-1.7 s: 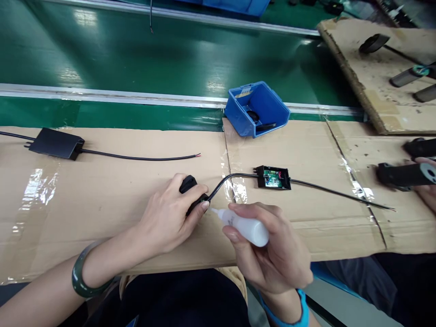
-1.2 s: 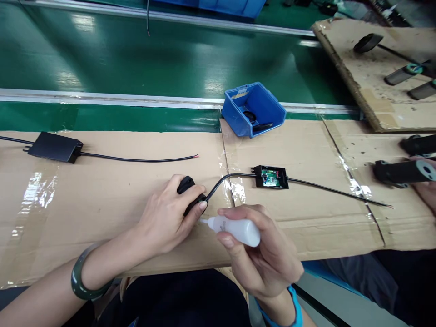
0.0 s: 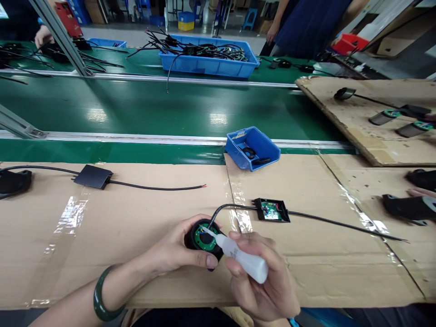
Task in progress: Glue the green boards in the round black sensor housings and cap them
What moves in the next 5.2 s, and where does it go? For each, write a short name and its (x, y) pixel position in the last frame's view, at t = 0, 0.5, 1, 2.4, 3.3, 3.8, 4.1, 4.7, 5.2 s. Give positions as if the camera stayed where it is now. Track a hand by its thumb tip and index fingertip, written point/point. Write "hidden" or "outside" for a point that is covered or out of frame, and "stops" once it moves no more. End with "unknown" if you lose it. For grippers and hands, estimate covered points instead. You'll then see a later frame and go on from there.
white glue bottle: (241, 257) (244, 262) (239, 270) (192, 142) stops
round black sensor housing with cable and circuit box: (205, 239) (206, 240) (204, 241) (200, 222) (205, 218) (203, 222) (198, 221) (199, 220) (203, 220)
round black cap: hidden hidden hidden hidden hidden (172, 196) (160, 211) (188, 211) (201, 218)
left hand: (222, 268)/(220, 232) (220, 275)/(221, 232) (221, 279)/(219, 230) (206, 233)/(202, 212) (268, 159)/(263, 158) (160, 192)/(175, 194) (155, 217)/(163, 216) (187, 222)/(195, 206) (206, 230)/(211, 223)
right hand: (232, 254)/(238, 245) (240, 260)/(239, 250) (231, 266)/(233, 255) (220, 212)/(221, 218) (222, 214)/(219, 218) stops

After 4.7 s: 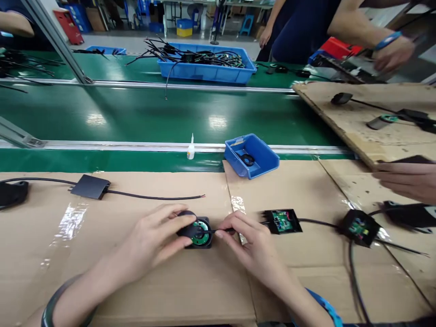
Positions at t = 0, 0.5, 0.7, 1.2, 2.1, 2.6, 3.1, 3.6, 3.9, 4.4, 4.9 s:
round black sensor housing with cable and circuit box: (198, 233) (214, 229) (217, 228) (221, 226) (212, 279) (210, 281) (201, 305) (201, 298) (206, 281) (208, 273) (206, 266)
round black cap: (187, 224) (199, 231) (201, 231) (201, 230) (200, 252) (201, 253) (200, 253) (201, 253) (202, 251) (205, 251) (203, 247)
left hand: (185, 235)/(193, 219) (205, 244)/(210, 236) (205, 245)/(210, 237) (208, 255)/(209, 236) (202, 252)/(206, 223) (203, 249)/(208, 228) (211, 245)/(212, 227) (205, 243)/(210, 221) (206, 243)/(209, 222) (206, 245)/(210, 223) (206, 242)/(207, 219)
right hand: (220, 228)/(220, 235) (221, 228)/(219, 232) (222, 228)/(220, 232) (229, 230)/(224, 230) (210, 266)/(200, 225) (207, 266)/(198, 228) (205, 264)/(194, 228) (205, 264)/(195, 226) (204, 259)/(197, 226) (206, 260)/(202, 224) (205, 255)/(200, 224)

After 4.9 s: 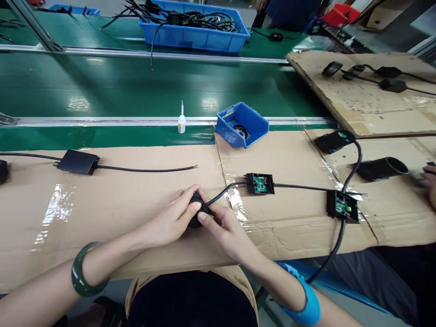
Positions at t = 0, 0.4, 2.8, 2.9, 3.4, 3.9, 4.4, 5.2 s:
round black sensor housing with cable and circuit box: (196, 210) (196, 216) outside outside (13, 196) (86, 181) stops
round black sensor housing with cable and circuit box: (334, 142) (334, 142) (334, 142) (334, 142) (350, 129) (213, 198) (211, 196) (187, 204)
left hand: (198, 202)/(199, 186) (202, 211)/(203, 189) unknown
right hand: (197, 212)/(192, 191) (196, 218)/(186, 196) (147, 187)/(146, 188) (187, 166)/(187, 159) (346, 125)/(364, 129) (221, 208)/(218, 185) (307, 235)/(312, 221) (190, 142)/(191, 131)

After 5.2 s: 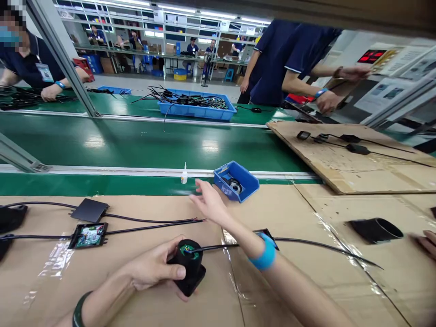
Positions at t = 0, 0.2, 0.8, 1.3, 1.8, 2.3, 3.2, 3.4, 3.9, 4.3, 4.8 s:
white glue bottle: (184, 175) (185, 175) (232, 272) (251, 273) (279, 300) (271, 312) (259, 313) (258, 309) (260, 310) (265, 318) outside
round black sensor housing with cable and circuit box: (188, 263) (185, 262) (189, 280) (196, 278) (202, 285) (206, 284) (208, 285) stops
left hand: (185, 277)/(193, 257) (182, 275)/(196, 249) (196, 292)/(200, 271) (210, 280)/(205, 271) (210, 313)/(208, 271) (210, 308)/(213, 270) (207, 306)/(215, 269) (208, 307)/(215, 269) (208, 306)/(216, 270) (208, 305)/(216, 270) (205, 304)/(215, 271)
right hand: (192, 195)/(194, 185) (182, 178)/(182, 173) (238, 277)/(226, 264) (259, 273)/(242, 263) (288, 299)/(270, 285) (266, 317)/(262, 299) (251, 315)/(249, 297) (251, 313)/(250, 298) (251, 311)/(251, 297) (253, 315)/(253, 297) (257, 326)/(256, 305)

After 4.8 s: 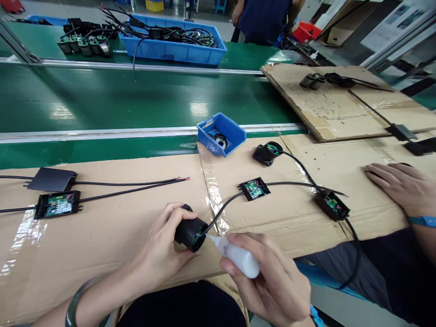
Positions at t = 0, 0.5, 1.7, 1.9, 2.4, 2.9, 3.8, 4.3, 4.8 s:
white glue bottle: (238, 257) (238, 266) (238, 253) (229, 256) (225, 256) (225, 253) (178, 130) (172, 131) (165, 132)
round black sensor housing with cable and circuit box: (191, 232) (191, 231) (195, 241) (194, 241) (194, 241) (193, 240) (181, 209) (183, 210) (184, 211)
left hand: (187, 245)/(194, 219) (186, 241)/(195, 219) (210, 267)/(197, 231) (209, 269)/(196, 233) (209, 269)/(196, 233) (208, 269)/(195, 233) (192, 224)/(184, 204) unknown
right hand: (227, 256)/(228, 241) (229, 266)/(229, 251) (237, 260)/(235, 239) (227, 263)/(226, 242) (224, 264)/(222, 244) (221, 258)/(221, 240) (165, 131)/(171, 128) unknown

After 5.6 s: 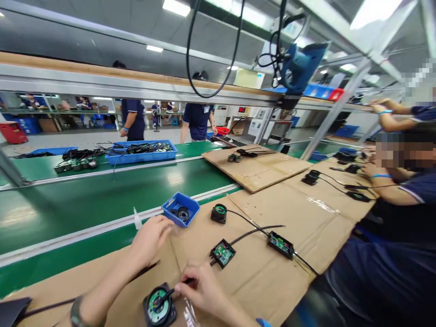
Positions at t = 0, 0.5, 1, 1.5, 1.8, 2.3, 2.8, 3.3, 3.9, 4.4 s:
round black sensor housing with cable and circuit box: (159, 306) (160, 308) (161, 310) (160, 310) (160, 305) (163, 303) (164, 302) (158, 312) (155, 321) (156, 322)
round black cap: hidden hidden (125, 299) (127, 307) (157, 300) (160, 300) (164, 301) (158, 310) (154, 319) (156, 319)
left hand: (166, 228)/(173, 227) (180, 206)/(182, 207) (99, 319)/(123, 306) (129, 315)/(133, 295) (161, 308)/(164, 293) (166, 313)/(165, 295) (171, 323)/(168, 294) (158, 321)/(165, 298) (151, 317)/(154, 286) (156, 312)/(160, 291)

